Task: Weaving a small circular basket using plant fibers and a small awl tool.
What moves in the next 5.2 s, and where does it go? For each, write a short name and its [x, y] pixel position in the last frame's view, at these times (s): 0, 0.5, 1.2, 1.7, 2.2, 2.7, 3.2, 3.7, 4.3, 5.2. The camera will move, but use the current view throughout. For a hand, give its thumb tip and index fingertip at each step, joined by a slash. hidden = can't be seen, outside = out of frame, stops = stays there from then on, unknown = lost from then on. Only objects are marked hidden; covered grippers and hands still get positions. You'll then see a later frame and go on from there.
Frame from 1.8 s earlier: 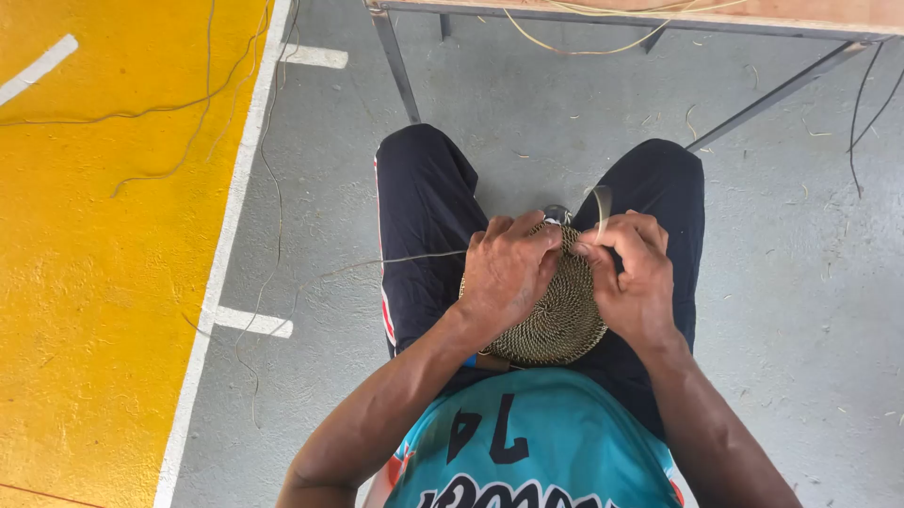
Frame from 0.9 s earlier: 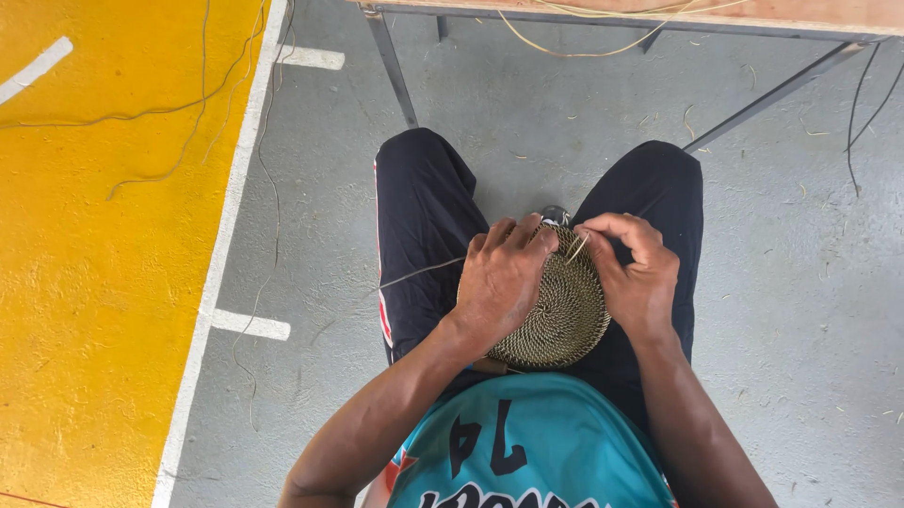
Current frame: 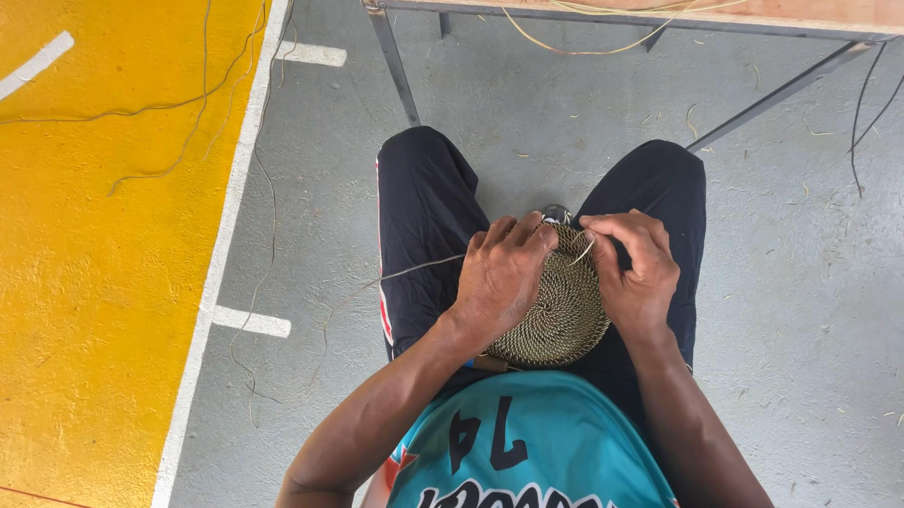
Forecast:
short pale fiber strand: [585, 250] [583, 258] [587, 265] [579, 257] [567, 251] [575, 250] [551, 225] [555, 240] [562, 265] [597, 255]
long dark fiber strand: [403, 272] [401, 273] [401, 269] [400, 268] [397, 272] [400, 266] [401, 255] [400, 251] [400, 262] [397, 262]
left hand: [538, 251]/[543, 239] [538, 250]/[543, 238] [540, 252]/[547, 238] [551, 251]/[549, 235] [552, 252]/[553, 245] [552, 252]/[552, 247] [540, 252]/[562, 234] [537, 259]/[555, 245] [547, 255]/[534, 245] [567, 278]/[546, 250]
right hand: [589, 231]/[595, 224] [581, 245]/[586, 233] [588, 247]/[595, 242] [572, 250]/[571, 240] [591, 255]/[590, 238] [571, 256]/[580, 247] [557, 226]/[554, 226] [552, 271]/[555, 262] [602, 283]/[600, 281] [580, 242]/[582, 235]

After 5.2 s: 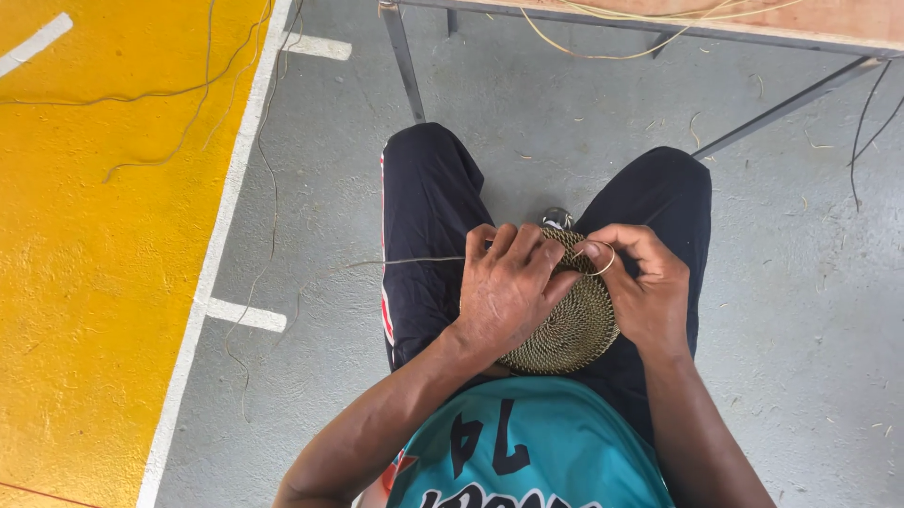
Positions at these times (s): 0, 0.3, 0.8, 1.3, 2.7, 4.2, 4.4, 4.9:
short pale fiber strand: [606, 260] [607, 267] [580, 256] hidden [587, 246] [585, 261] stops
long dark fiber strand: [403, 261] [403, 267] [404, 261] [402, 262] [401, 286] stops
left hand: [575, 282]/[554, 253] [576, 284]/[555, 254] [578, 272]/[554, 259] [562, 249]/[542, 248] [547, 259]/[536, 249] [556, 262]/[541, 253] stops
right hand: [589, 246]/[592, 239] [589, 251]/[592, 244] [589, 251]/[580, 245] [554, 277]/[559, 268] [599, 229]/[599, 208] [577, 253]/[578, 243] [578, 252]/[584, 240] [578, 257]/[579, 249]

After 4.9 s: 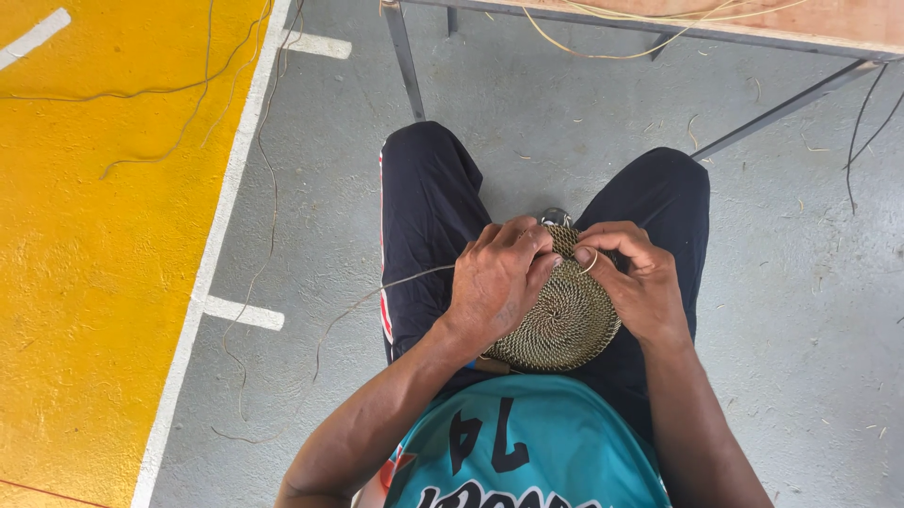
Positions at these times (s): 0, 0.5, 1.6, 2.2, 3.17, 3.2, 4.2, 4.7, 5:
round woven basket: [551, 301] [550, 300] [558, 299] [559, 303] [548, 296] [549, 295] [543, 295] [541, 294] [531, 289]
short pale fiber strand: [592, 261] [577, 263] hidden hidden [566, 301] [566, 301] [576, 292] [576, 286] [611, 251]
long dark fiber strand: [400, 281] [398, 282] [401, 276] [401, 254] [406, 273] [406, 272] [402, 283] [404, 283] [403, 266]
right hand: [578, 256]/[579, 248] [583, 267]/[586, 232] [571, 296]/[575, 286] [627, 259]/[640, 223] [585, 289]/[598, 271] [584, 289]/[598, 271] [582, 284]/[606, 260] [571, 286]/[578, 267] [589, 254]/[598, 247]

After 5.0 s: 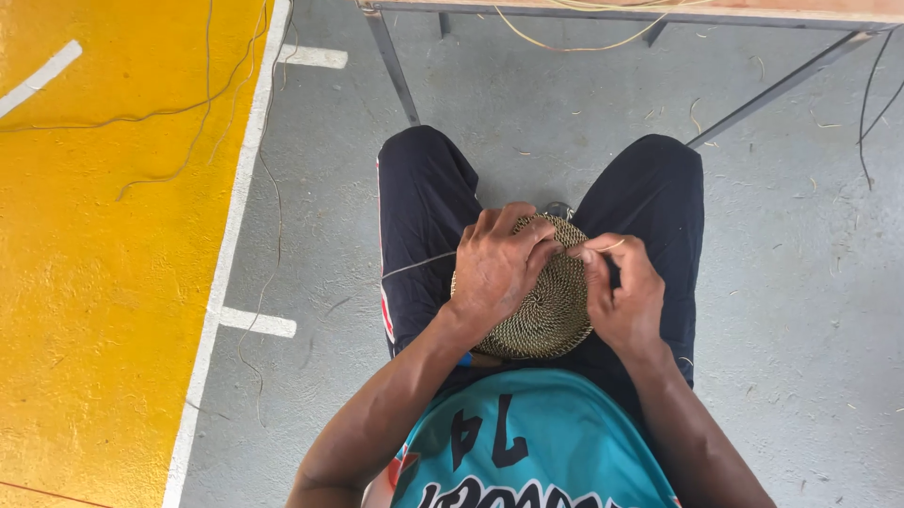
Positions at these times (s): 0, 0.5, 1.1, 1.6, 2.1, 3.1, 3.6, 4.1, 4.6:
short pale fiber strand: [606, 247] [597, 220] [585, 247] [583, 257] [589, 251] hidden hidden [586, 222] [578, 243]
right hand: [585, 251]/[593, 244] [591, 228]/[612, 205] [582, 238]/[588, 226] [576, 252]/[577, 240] [582, 246]/[576, 239] [564, 275]/[571, 269] [567, 262]/[573, 254] [577, 233]/[601, 210] [583, 238]/[584, 226]

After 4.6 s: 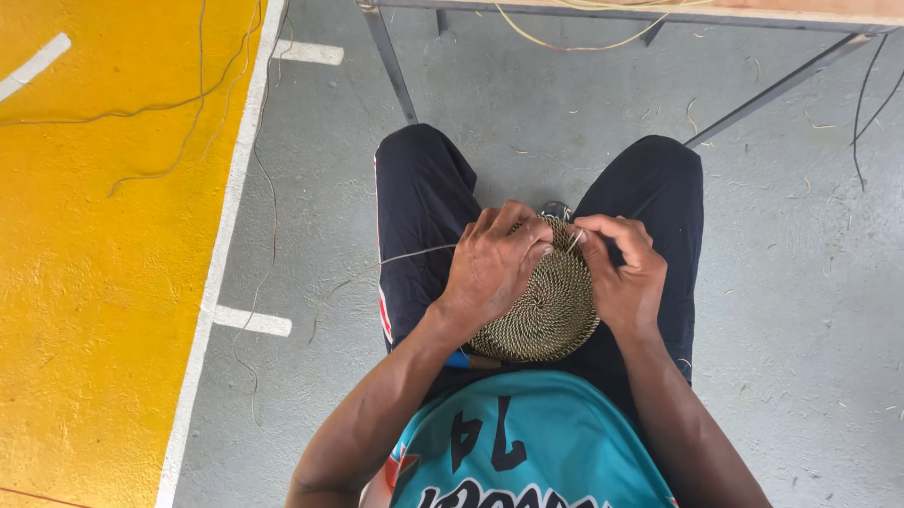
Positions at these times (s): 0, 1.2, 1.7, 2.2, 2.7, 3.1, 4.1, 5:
left hand: [550, 250]/[544, 238] [551, 249]/[545, 238] [540, 252]/[572, 227] [539, 253]/[561, 227] [544, 245]/[535, 239] [540, 240]/[532, 232] [564, 258]/[546, 240] [561, 254]/[548, 241]
right hand: [581, 235]/[582, 222] [579, 246]/[577, 234] [577, 250]/[574, 238] [565, 264]/[564, 253] [562, 264]/[562, 255] [586, 267]/[590, 263] [575, 236]/[578, 225] [577, 251]/[581, 233]

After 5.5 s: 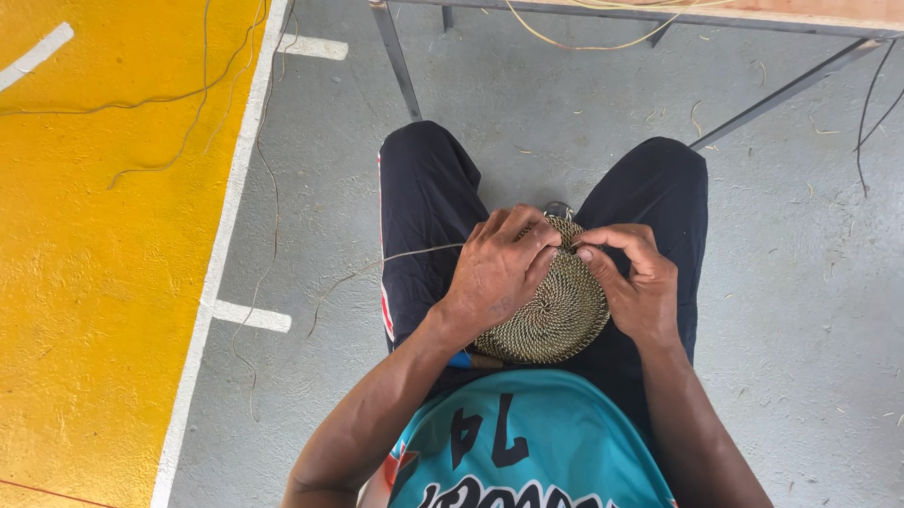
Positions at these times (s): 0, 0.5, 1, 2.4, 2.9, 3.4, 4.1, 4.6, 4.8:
long dark fiber strand: [401, 254] [400, 256] [400, 259] [405, 258] [403, 226] [405, 263] [402, 261] stops
left hand: [554, 253]/[550, 243] [541, 255]/[579, 238] [539, 253]/[567, 237] [563, 255]/[549, 243] [553, 248]/[550, 238] [555, 251]/[545, 231] [561, 253]/[562, 247] [563, 246]/[555, 238] [559, 248]/[550, 241]
right hand: [581, 254]/[584, 238] [578, 247]/[570, 234] [560, 257]/[562, 251] [575, 253]/[570, 241] [565, 264]/[579, 255] [573, 263]/[579, 255] [586, 245]/[584, 246] [495, 387]/[488, 364] [471, 378]/[454, 341]

